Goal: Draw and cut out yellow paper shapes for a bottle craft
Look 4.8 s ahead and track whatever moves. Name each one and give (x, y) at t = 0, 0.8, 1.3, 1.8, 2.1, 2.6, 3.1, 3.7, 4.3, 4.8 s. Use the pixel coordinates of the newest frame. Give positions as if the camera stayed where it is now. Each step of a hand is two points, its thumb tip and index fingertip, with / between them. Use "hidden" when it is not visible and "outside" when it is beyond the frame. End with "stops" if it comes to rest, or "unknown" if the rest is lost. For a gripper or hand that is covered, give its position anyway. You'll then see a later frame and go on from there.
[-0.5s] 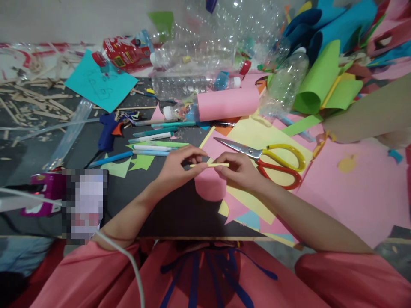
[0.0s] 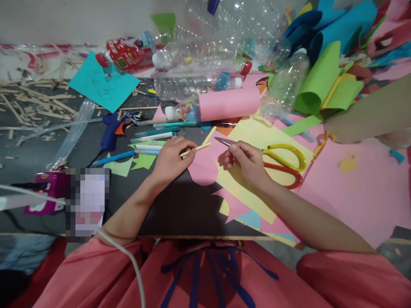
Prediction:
rounded pink paper cutout with yellow rolled edge: (202, 166) (192, 177) (194, 176) (195, 172) (194, 179) (189, 187) stops
pale yellow paper sheet: (262, 158) (262, 158) (262, 158) (256, 168) (255, 160) (260, 164) (259, 165) (245, 180) (207, 167) hidden
pink paper cutout with yellow rolled edge: (217, 145) (217, 145) (217, 145) (217, 145) (217, 145) (217, 145) (209, 141) (211, 145) (233, 126) (221, 141)
left hand: (194, 150)/(197, 153) (197, 154)/(208, 150) (200, 158)/(209, 154) (192, 154)/(200, 152) (200, 159)/(205, 159) (218, 169)/(209, 178) (211, 166)/(198, 175) (187, 168)/(178, 184) (146, 160)/(147, 166) unknown
right hand: (230, 145)/(228, 160) (211, 184)/(220, 180) (215, 177)/(216, 177) (221, 181)/(223, 183) (232, 174)/(237, 174) (224, 160)/(218, 163) (217, 159)/(204, 151) (227, 146)/(215, 144) (247, 142)/(242, 142) (222, 155)/(226, 160)

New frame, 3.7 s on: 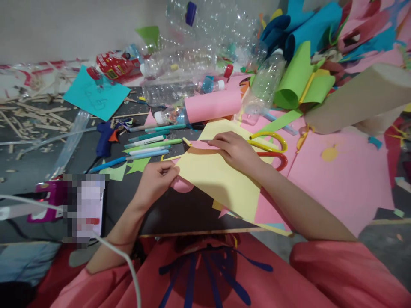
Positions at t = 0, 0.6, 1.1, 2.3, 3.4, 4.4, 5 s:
pale yellow paper sheet: (225, 174) (193, 165) hidden (199, 147) (210, 191) stops
pink paper cutout with yellow rolled edge: (201, 145) (220, 126) (208, 141) hidden (208, 141) stops
left hand: (178, 168)/(170, 184) (138, 164)/(140, 169) unknown
right hand: (216, 146)/(206, 144) (234, 140)/(230, 140) (210, 154)/(215, 158) unknown

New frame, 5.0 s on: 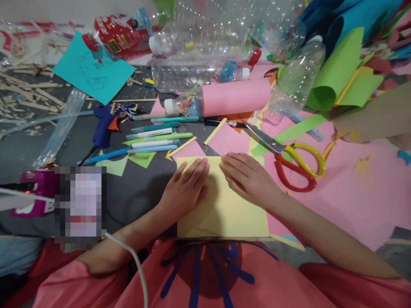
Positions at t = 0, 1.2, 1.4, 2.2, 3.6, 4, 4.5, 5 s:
left hand: (205, 185)/(209, 166) (209, 190)/(210, 169) (209, 190)/(209, 168) (208, 189)/(210, 168) (207, 188)/(210, 168) (197, 188)/(199, 169) (190, 188)/(191, 170) (211, 186)/(216, 165)
right hand: (227, 176)/(215, 168) (228, 176)/(217, 169) (227, 176)/(219, 169) (226, 177)/(216, 171) (252, 177)/(241, 160) (257, 176)/(248, 158) (258, 174)/(251, 162) (225, 174)/(216, 160)

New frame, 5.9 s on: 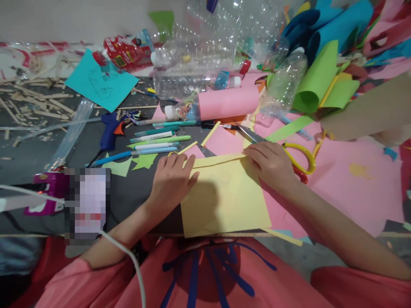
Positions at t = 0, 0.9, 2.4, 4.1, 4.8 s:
pale yellow paper sheet: (223, 194) (213, 98) (204, 86) (206, 87) (209, 92)
scissors with red and yellow handles: (286, 151) (275, 152) (257, 195) (240, 184) (240, 185)
left hand: (194, 172)/(193, 159) (182, 134)/(185, 135) (183, 133)/(186, 123) (188, 136)/(189, 129) (187, 141)/(188, 134)
right hand: (250, 153)/(242, 156) (283, 164)/(277, 148) (267, 205)/(251, 210) (242, 191)/(246, 204) (241, 199)/(240, 199)

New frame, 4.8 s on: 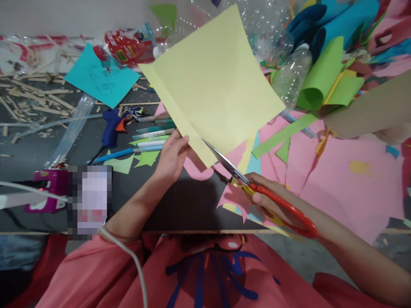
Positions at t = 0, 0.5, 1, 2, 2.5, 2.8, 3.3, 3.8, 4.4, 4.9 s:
pale yellow paper sheet: (214, 87) (224, 109) (226, 105) (226, 103) (223, 117) (221, 117) (223, 121) (222, 120) (225, 119) (228, 126)
scissors with red and yellow handles: (245, 181) (251, 191) (250, 189) (248, 186) (252, 191) (250, 191) (242, 187) (240, 186) (241, 186) (243, 190)
left hand: (190, 137)/(192, 130) (193, 139)/(195, 135) (204, 147)/(198, 140) (205, 150)/(199, 141) (201, 141)/(199, 150) (205, 141)/(197, 148) (210, 145)/(202, 152) (210, 144)/(203, 150) (203, 142)/(199, 143) (201, 140)/(199, 136)
right hand: (246, 196)/(244, 196) (260, 208)/(244, 206) (267, 203)/(240, 202) (250, 203)/(237, 194) (260, 209)/(241, 196) (272, 211)/(237, 199) (254, 202)/(229, 193) (249, 199)/(229, 193) (243, 201)/(228, 192) (262, 206)/(232, 203)

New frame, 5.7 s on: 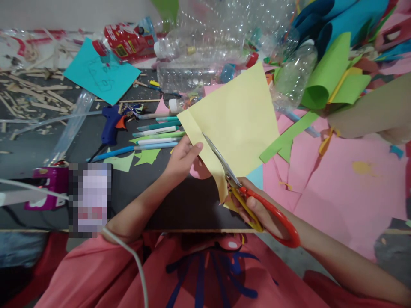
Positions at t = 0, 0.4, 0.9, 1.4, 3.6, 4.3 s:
pale yellow paper sheet: (234, 128) (234, 128) (234, 132) (237, 141) (243, 146) (243, 146)
left hand: (207, 141)/(203, 141) (203, 141)/(202, 133) (201, 139)/(199, 137) (213, 147)/(204, 146) (207, 144)/(203, 119) (211, 146)/(206, 119)
right hand: (247, 199)/(230, 199) (240, 200)/(225, 192) (248, 208)/(229, 196) (251, 205)/(226, 196) (247, 198)/(219, 189) (243, 194)/(221, 189)

